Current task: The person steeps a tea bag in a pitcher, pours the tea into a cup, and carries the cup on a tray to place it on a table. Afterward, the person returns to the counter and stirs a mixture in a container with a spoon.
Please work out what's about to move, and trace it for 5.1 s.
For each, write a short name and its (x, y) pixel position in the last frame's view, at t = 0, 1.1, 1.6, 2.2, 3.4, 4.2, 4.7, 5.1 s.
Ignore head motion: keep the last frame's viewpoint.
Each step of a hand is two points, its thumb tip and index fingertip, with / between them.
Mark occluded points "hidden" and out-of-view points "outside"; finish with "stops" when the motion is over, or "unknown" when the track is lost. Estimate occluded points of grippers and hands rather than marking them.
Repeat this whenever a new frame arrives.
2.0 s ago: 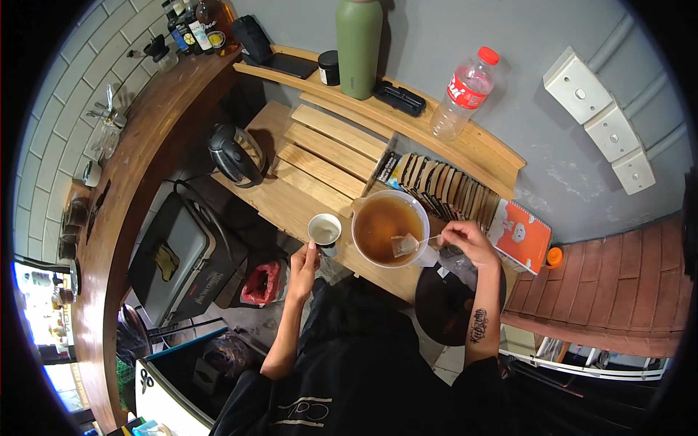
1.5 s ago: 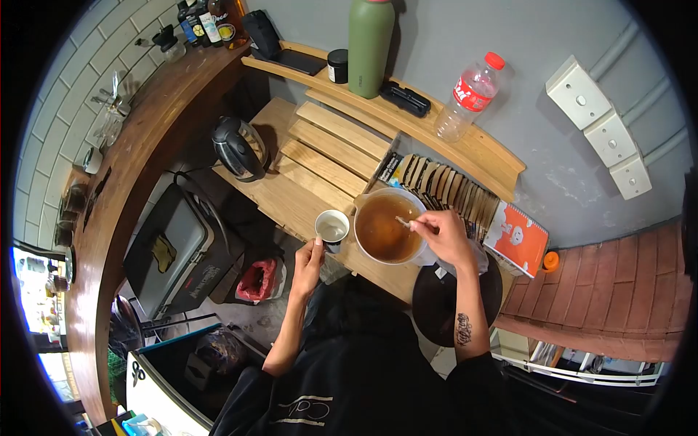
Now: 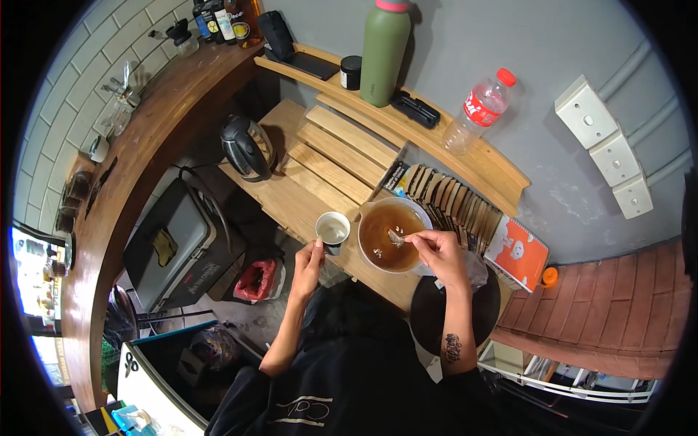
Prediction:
small cup with white interior: (333, 230) (336, 208) (344, 212) (343, 211) (345, 205) (347, 204) (342, 200) (332, 197)
clear plastic pitcher: (394, 234) (394, 234) (394, 234) (394, 234) (394, 234) (396, 235) (385, 227) (376, 220)
tea bag on a string: (396, 238) (390, 234) (383, 237) (383, 236) (407, 238) (411, 238) (405, 230) (399, 223)
left hand: (319, 239)/(323, 257) (313, 217)/(316, 231) (322, 221)/(323, 234) (321, 218)/(326, 229) (322, 212)/(328, 224) (324, 211)/(325, 226) (321, 206)/(322, 221) (312, 204)/(314, 220)
right hand: (414, 237)/(407, 239) (404, 243)/(397, 244) (395, 244)/(387, 245) (404, 235)/(394, 237) (435, 270)/(442, 262) (434, 251)/(423, 269) (427, 241)/(419, 259) (421, 233)/(415, 251)

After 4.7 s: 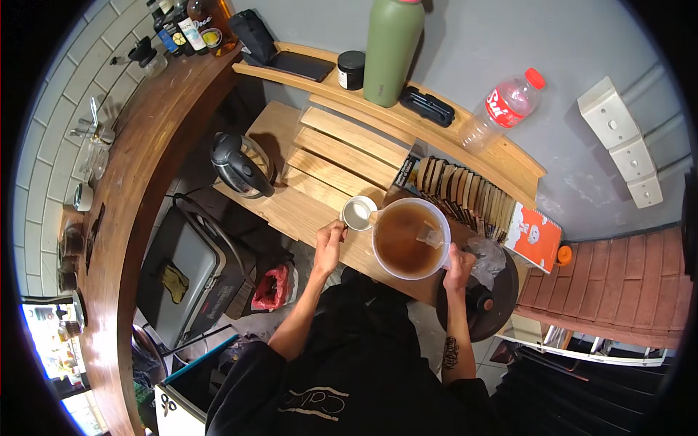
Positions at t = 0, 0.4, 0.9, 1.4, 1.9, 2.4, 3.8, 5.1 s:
small cup with white interior: (360, 214) (349, 212) (337, 210) stops
clear plastic pitcher: (411, 239) (402, 232) (390, 226) stops
tea bag on a string: (430, 235) (422, 230) (412, 223) stops
left hand: (339, 224)/(342, 238) (329, 223)/(333, 238) (319, 222)/(324, 237) (318, 223)/(323, 238) (317, 224)/(325, 236) (318, 224)/(327, 234) (320, 226)/(325, 238) (318, 226)/(324, 239)
right hand: (453, 245)/(446, 263) (447, 238)/(441, 255) (436, 227)/(440, 248) stops

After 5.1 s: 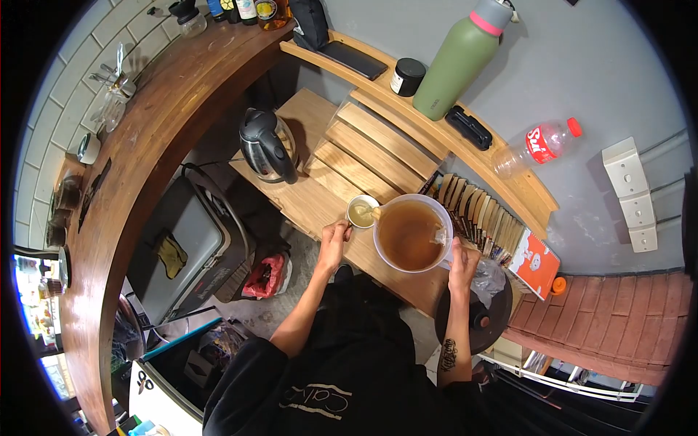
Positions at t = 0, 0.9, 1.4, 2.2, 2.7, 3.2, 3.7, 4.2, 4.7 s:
small cup with white interior: (363, 211) (378, 220) (373, 234) (380, 249) (378, 247) (380, 251) (373, 247) (374, 246) (372, 241)
clear plastic pitcher: (412, 232) (441, 252) stops
tea bag on a string: (438, 234) (458, 250) (458, 252) (459, 253) (448, 261) (452, 263) (437, 256) (442, 252) (438, 272)
left hand: (343, 222)/(347, 236) (355, 227)/(358, 242) (348, 238)/(351, 253) (354, 250)/(352, 268) (350, 247)/(350, 265) (351, 252)/(350, 269) (343, 250)/(346, 267) (344, 249)/(353, 264) (346, 245)/(353, 261)
right hand: (455, 240)/(455, 260) (479, 260)/(468, 273) (485, 264)/(492, 274) (471, 242)/(471, 252) (467, 273)/(470, 273) (476, 242)/(480, 246) (445, 272)/(451, 275) (452, 254)/(453, 258) (462, 261)/(463, 265)

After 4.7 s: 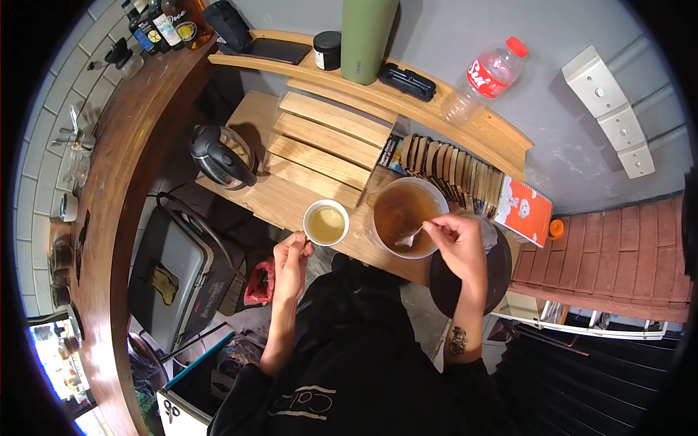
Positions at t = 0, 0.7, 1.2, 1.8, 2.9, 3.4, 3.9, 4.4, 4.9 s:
small cup with white interior: (325, 222) (329, 227) (331, 241) (333, 243) (337, 250) stops
tea bag on a string: (406, 240) (410, 227) (414, 220) (414, 221) (411, 233) (413, 229) (409, 227) (404, 227) (409, 224)
left hand: (299, 233)/(311, 247) (307, 247)/(318, 258) (313, 263)/(326, 273) (315, 263)/(327, 275) (319, 270)/(331, 282) (317, 266)/(329, 278) (320, 266)/(331, 278) (318, 267)/(329, 279) (318, 272)/(330, 275)

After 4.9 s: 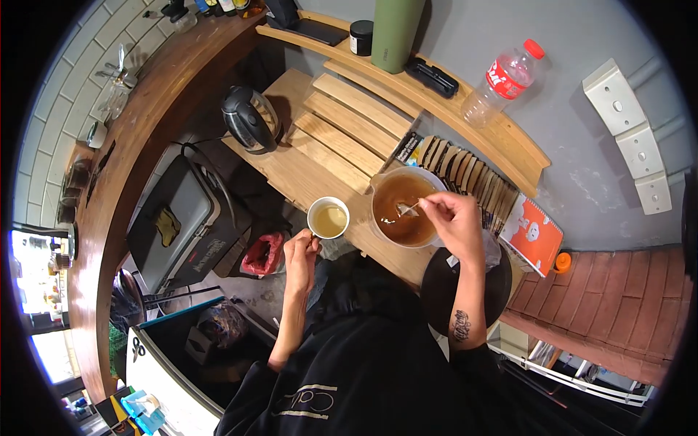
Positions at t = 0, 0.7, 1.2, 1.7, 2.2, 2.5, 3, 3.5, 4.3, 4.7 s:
right hand: (423, 202)/(425, 206) (420, 206)/(422, 210) (420, 204)/(423, 210) (437, 197)/(438, 204) (434, 200)/(436, 207) (441, 199)/(442, 204) (439, 200)/(440, 206) (425, 204)/(428, 208) (428, 203)/(428, 206) (433, 202)/(434, 205)

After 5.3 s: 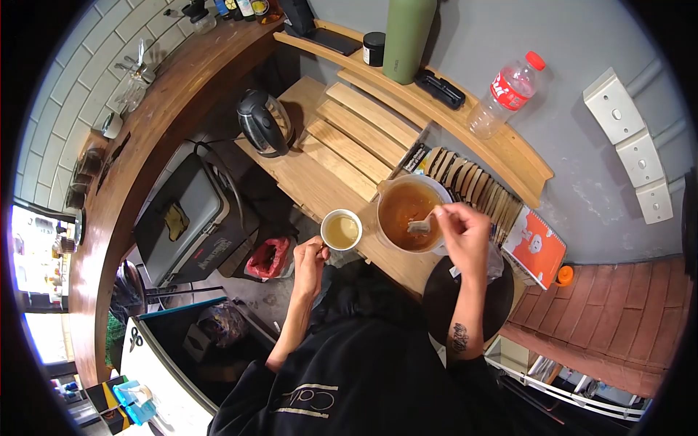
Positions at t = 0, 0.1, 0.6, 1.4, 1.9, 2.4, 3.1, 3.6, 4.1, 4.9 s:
small cup with white interior: (341, 230) (344, 231) (345, 232) (332, 227) (331, 216) (338, 203) (344, 204) (344, 204) (344, 204) hidden
tea bag on a string: (419, 226) (421, 218) (421, 226) (407, 217) (399, 223) (408, 223) (427, 221) (421, 227) (426, 230) hidden
left hand: (318, 241)/(324, 255) (319, 241)/(325, 255) (321, 242)/(330, 253) (311, 239)/(320, 252) (316, 227)/(323, 239) (323, 210)/(329, 223) (316, 225)/(314, 221) (344, 238)/(347, 233) (364, 252)/(369, 244) (181, 336)/(185, 329)
right hand: (438, 209)/(439, 214) (448, 208)/(448, 213) (436, 209)/(437, 214) (428, 207)/(430, 210) (428, 208)/(431, 215) (441, 203)/(443, 209) (442, 205)/(446, 215) (446, 261)/(448, 254) (453, 272)/(456, 266) (182, 333)/(182, 334)

